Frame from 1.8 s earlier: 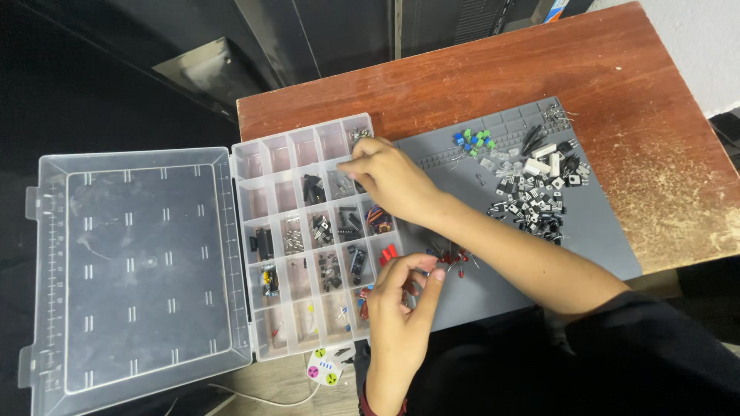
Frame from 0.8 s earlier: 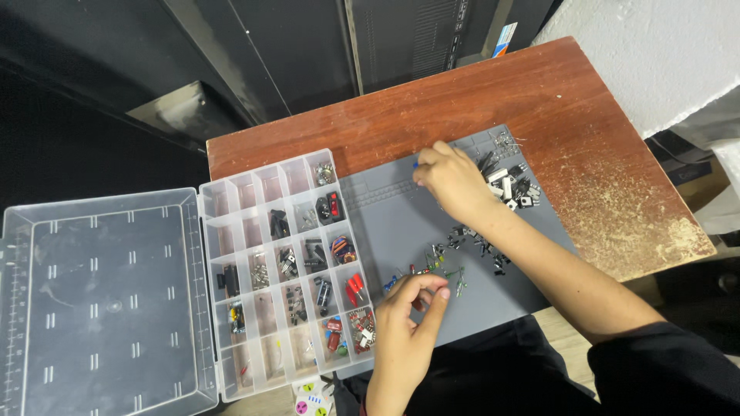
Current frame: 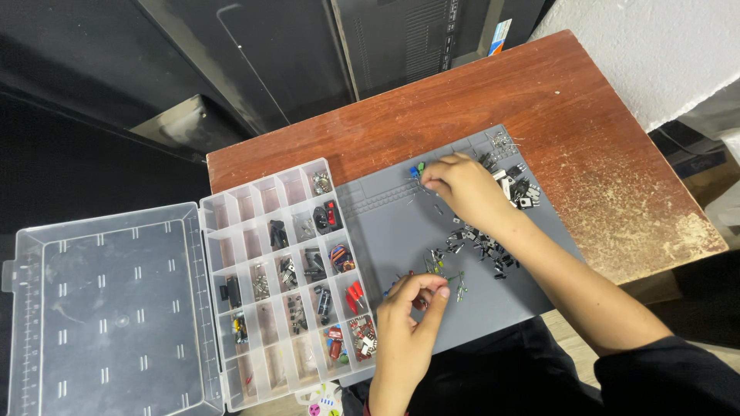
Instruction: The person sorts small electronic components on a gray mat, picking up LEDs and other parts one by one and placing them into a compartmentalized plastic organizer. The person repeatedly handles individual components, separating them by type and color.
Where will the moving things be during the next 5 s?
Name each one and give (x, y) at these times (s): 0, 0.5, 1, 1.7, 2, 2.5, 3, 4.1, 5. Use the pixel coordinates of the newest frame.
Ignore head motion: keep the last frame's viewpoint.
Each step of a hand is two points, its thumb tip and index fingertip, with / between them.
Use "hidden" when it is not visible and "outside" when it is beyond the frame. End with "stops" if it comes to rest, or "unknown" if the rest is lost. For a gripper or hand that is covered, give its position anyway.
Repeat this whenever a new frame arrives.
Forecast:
clear LED with wire legs: hidden hidden hidden (394, 271) (391, 271) (386, 266) (388, 267) (389, 285) (390, 282)
left hand: (444, 291)/(448, 287) (438, 296)/(441, 292) (400, 276)/(395, 257) (385, 278)/(387, 271) (382, 282)/(384, 273) (377, 278)/(380, 269) (374, 285)/(385, 267) (374, 299)/(387, 289) (379, 289)/(388, 289)
right hand: (429, 183)/(426, 185) (417, 203)/(417, 201) (408, 219)/(409, 223) (398, 273)/(394, 270) (398, 268)/(391, 267) (394, 267)/(392, 264) (395, 267)/(393, 268) (395, 284)/(391, 281) (398, 279)/(391, 275)

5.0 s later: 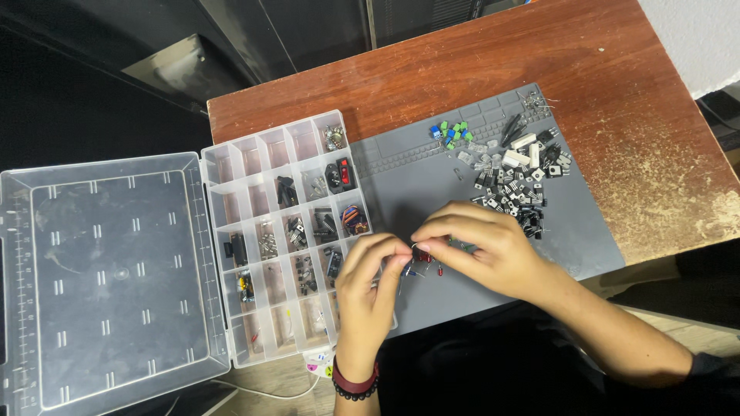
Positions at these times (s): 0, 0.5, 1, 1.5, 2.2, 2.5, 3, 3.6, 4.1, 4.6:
left hand: (400, 254)/(409, 254) (413, 261)/(419, 262) (419, 263)/(419, 259) (413, 247)/(419, 244) (417, 262)/(423, 257) (410, 258)/(419, 258) (404, 256)/(412, 259) (392, 245)/(400, 247) (399, 252)/(406, 248) (397, 248)/(405, 240)
right hand: (424, 244)/(416, 239) (428, 253)/(429, 252) (429, 254)/(432, 248) (431, 251)/(428, 244) (436, 242)/(434, 248) (429, 243)/(432, 248) (417, 245)/(420, 253) (415, 246)/(412, 246) (419, 253)/(405, 250) (426, 243)/(422, 244)

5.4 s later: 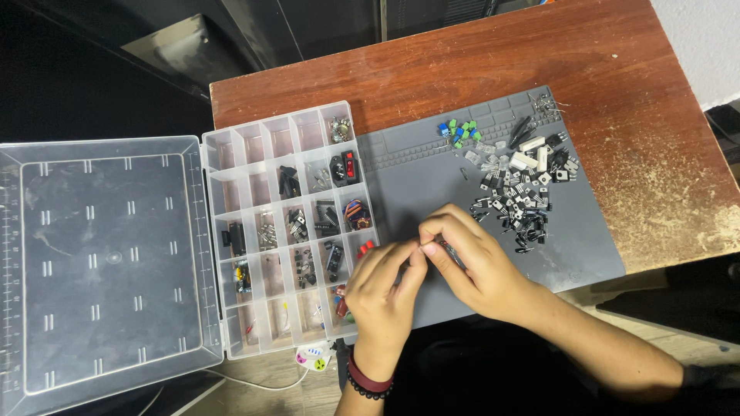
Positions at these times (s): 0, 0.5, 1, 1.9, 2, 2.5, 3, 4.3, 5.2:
clear LED with wire legs: (421, 244) (418, 248) (405, 228) hidden hidden hidden hidden hidden hidden
clear LED with wire legs: hidden hidden hidden hidden hidden hidden hidden (431, 217) (419, 242)
left hand: (414, 247)/(416, 246) (410, 252)/(414, 244) (405, 254)/(395, 238) (401, 276)/(404, 270) (405, 275)/(412, 272) (438, 269)/(443, 264) (445, 265)/(450, 261) (439, 230)/(428, 215) (410, 244)/(417, 246)
right hand: (430, 245)/(426, 247) (425, 248)/(422, 254) (412, 228)/(411, 231) (352, 141)/(346, 135) (382, 120)/(379, 114) (443, 143)/(440, 127) (444, 148)/(439, 143) (437, 212)/(432, 215) (440, 225)/(427, 217)

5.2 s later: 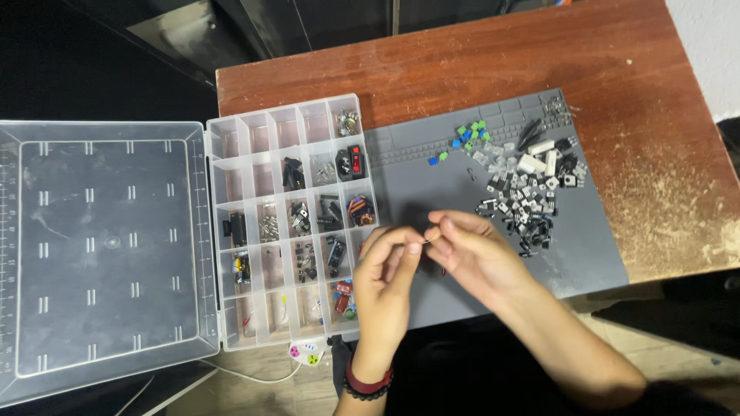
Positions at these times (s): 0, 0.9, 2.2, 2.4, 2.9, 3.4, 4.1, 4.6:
clear LED with wire legs: (424, 242) (416, 243) (431, 242) (435, 244) (427, 243) (420, 235) (422, 251) (409, 247)
left hand: (416, 243)/(422, 245) (412, 239)/(418, 235) (416, 252)/(428, 241) (420, 255)/(433, 250) (418, 251)/(424, 246) (409, 252)/(409, 243) (424, 261)/(420, 244) (402, 249)/(401, 234)
right hand: (446, 226)/(432, 217) (427, 246)/(420, 241) (437, 241)/(436, 239) (438, 245)/(442, 248) (434, 238)/(428, 237) (424, 247)/(419, 242) (426, 253)/(418, 264) (421, 252)/(419, 253)

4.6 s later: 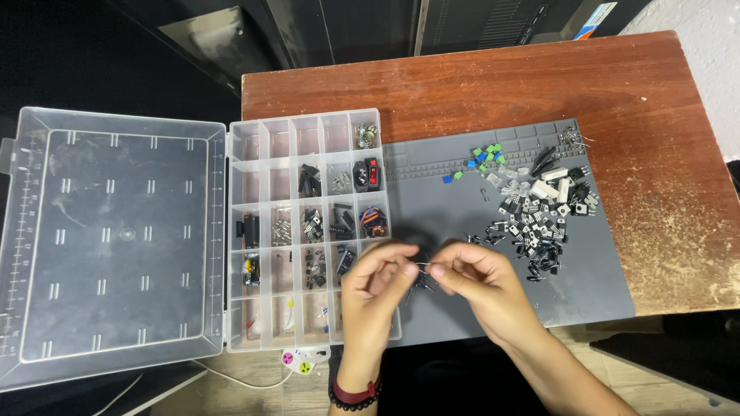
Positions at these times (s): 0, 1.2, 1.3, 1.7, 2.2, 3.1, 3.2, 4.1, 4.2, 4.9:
clear LED with wire legs: (422, 265) (407, 241) (389, 234) (335, 174) hidden hidden hidden hidden hidden hidden
blue terminal block: (447, 179) (447, 179) (447, 179) (447, 179) (447, 179) (446, 189) (447, 191) (439, 251) (435, 254) (429, 259)
left hand: (415, 266)/(415, 251) (373, 264)/(379, 264) (367, 270)/(371, 270) (338, 290)/(342, 289) (364, 285)/(370, 285) (438, 273)/(440, 272) (442, 274)/(443, 273) (429, 262)/(433, 247) (425, 260)/(433, 248) (417, 270)/(424, 255)
right hand: (433, 271)/(431, 271) (417, 247)/(415, 248) (396, 235)/(394, 234) (339, 180)/(335, 171) (427, 144)/(427, 138) (450, 194)/(443, 184) (450, 197)/(446, 188) (441, 258)/(443, 254) (439, 259)/(439, 252) (432, 264)/(430, 258)

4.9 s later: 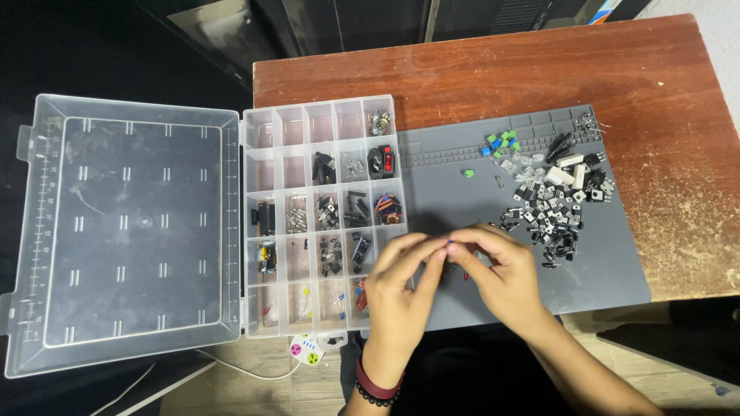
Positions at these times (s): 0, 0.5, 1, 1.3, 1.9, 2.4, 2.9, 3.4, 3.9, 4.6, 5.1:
blue terminal block: (449, 243) (449, 241) (449, 239) (449, 237) (465, 237) (450, 234) (449, 247) (458, 242) (467, 238) (470, 238) hidden
left hand: (437, 253)/(444, 239) (435, 252)/(446, 234) (440, 239)/(440, 237) (437, 237)/(444, 233) (458, 247)/(461, 236) (439, 239)/(448, 229) (442, 246)/(450, 240) (469, 255)/(476, 247) (467, 249)/(460, 230) (453, 247)/(462, 250) (489, 264)/(482, 239)
right hand: (450, 249)/(447, 242) (452, 251)/(443, 238) (450, 251)/(443, 231) (451, 248)/(451, 239) (470, 236)/(466, 245) (454, 248)/(449, 240) (456, 252)/(450, 237) (469, 240)/(471, 242) (474, 241)/(468, 239) (470, 242)/(470, 233) (400, 153)/(398, 152)

